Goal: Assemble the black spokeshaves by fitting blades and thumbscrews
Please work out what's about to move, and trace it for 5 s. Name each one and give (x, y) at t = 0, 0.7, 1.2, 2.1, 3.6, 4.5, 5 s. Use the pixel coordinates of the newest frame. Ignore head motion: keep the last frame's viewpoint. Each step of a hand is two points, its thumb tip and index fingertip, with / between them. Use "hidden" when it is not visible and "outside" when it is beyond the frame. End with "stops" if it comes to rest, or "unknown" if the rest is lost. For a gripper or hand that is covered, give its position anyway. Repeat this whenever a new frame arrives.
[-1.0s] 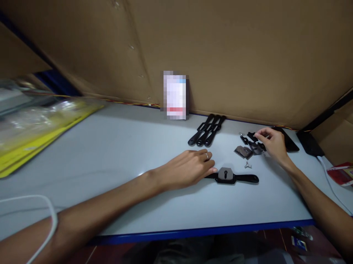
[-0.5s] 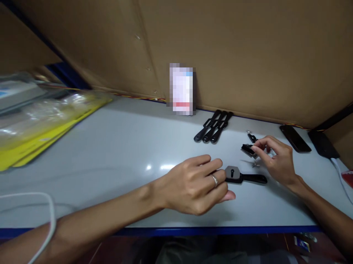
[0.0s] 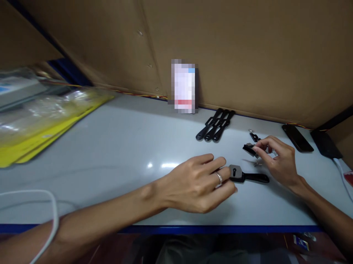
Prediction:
black cap plate: (250, 149) (236, 169) (234, 174) stops
silver thumbscrew: hidden hidden hidden (274, 154) (234, 170) (234, 167) (232, 167)
right hand: (256, 147)/(257, 151) (239, 164)/(241, 168) (252, 148)/(250, 155) (275, 155)/(279, 157) (235, 174)/(235, 175) (237, 167)/(234, 171) (234, 167)/(231, 171)

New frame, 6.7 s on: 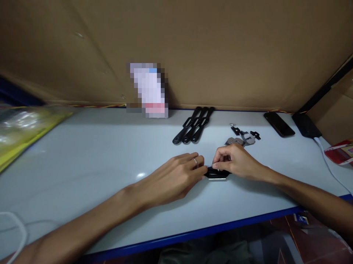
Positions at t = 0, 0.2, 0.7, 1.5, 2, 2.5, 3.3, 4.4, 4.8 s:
left hand: (202, 173)/(201, 178) (202, 173)/(201, 177) (202, 173)/(199, 178) (202, 173)/(201, 176) (204, 174)/(206, 172) (203, 174)/(204, 173) (204, 174)/(203, 174) (203, 175)/(211, 167) (202, 175)/(214, 164)
right hand: (213, 166)/(216, 168) (214, 164)/(218, 167) (217, 162)/(219, 167) (219, 162)/(219, 167) (220, 165)/(226, 172) (217, 162)/(222, 172) (216, 166)/(229, 177) (219, 158)/(235, 168) (217, 164)/(234, 175)

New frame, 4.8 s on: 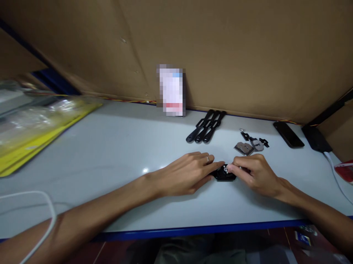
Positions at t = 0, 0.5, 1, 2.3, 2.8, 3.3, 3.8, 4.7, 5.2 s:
left hand: (211, 175)/(223, 166) (211, 175)/(225, 164) (211, 174)/(222, 166) (211, 174)/(218, 168) (212, 174)/(219, 167) (211, 174)/(220, 167) (211, 174)/(219, 167) (212, 174)/(213, 171) (212, 173)/(214, 170)
right hand: (228, 165)/(243, 178) (231, 160)/(245, 174) (230, 165)/(246, 178) (232, 158)/(243, 172) (232, 160)/(245, 174) (230, 161)/(244, 173) (231, 159)/(244, 172) (226, 168)/(242, 181) (229, 164)/(242, 177)

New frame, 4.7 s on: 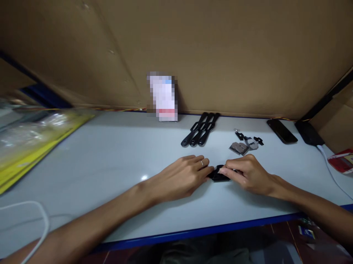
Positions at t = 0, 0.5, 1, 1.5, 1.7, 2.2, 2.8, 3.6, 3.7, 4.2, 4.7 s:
left hand: (208, 175)/(210, 173) (208, 175)/(211, 172) (209, 174)/(209, 174) (208, 175)/(210, 172) (208, 174)/(210, 172) (208, 174)/(210, 172) (207, 175)/(209, 173) (206, 174)/(204, 178) (204, 174)/(204, 178) (204, 174)/(205, 177) (207, 174)/(207, 174)
right hand: (220, 169)/(237, 180) (223, 164)/(237, 177) (221, 172)/(235, 183) (223, 170)/(220, 167) stops

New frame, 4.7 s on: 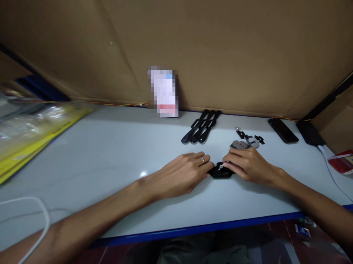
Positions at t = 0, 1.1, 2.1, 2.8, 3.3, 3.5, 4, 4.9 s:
left hand: (207, 172)/(208, 172) (206, 171)/(213, 165) (204, 170)/(205, 171) (198, 166)/(205, 171) (199, 167)/(205, 172) (198, 167)/(204, 172) (203, 168)/(204, 174) (204, 170)/(205, 175)
right hand: (224, 164)/(223, 165) (232, 173)/(226, 169) (232, 171)/(227, 169) (220, 166)/(225, 165) stops

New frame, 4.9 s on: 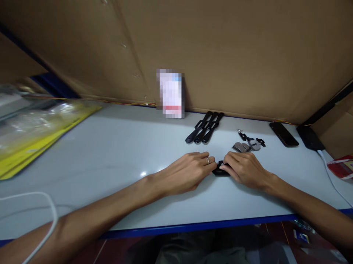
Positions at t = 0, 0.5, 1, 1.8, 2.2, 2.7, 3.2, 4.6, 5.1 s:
black spokeshave with blade: (221, 170) (219, 166) (213, 158) (219, 153) (231, 136) (232, 133) (232, 133) (230, 128) (231, 127)
black cap plate: (220, 169) (219, 165) (213, 156) (219, 151) (231, 134) (232, 132) (232, 132) (231, 127) (231, 126)
silver thumbscrew: (221, 165) (218, 163) (210, 155) (216, 150) (220, 144) (225, 137) (229, 130) (231, 125) (230, 124)
black spokeshave body: (213, 126) (213, 126) (213, 126) (213, 126) (215, 126) (212, 130) (214, 165) (216, 168) (217, 160)
left hand: (206, 170)/(207, 175) (206, 169)/(203, 172) (209, 163)/(198, 170) (196, 153)/(208, 144) (195, 153)/(207, 144) (199, 157)/(210, 151) (197, 164)/(221, 156) (208, 168)/(214, 165) (209, 164)/(211, 159)
right hand: (221, 165)/(226, 167) (238, 145)/(238, 150) (220, 176)/(224, 179) (214, 183)/(210, 174) (223, 157)/(220, 144) (212, 160)/(211, 144) (234, 148)/(231, 151) (243, 136)/(235, 133) (258, 129)/(254, 132)

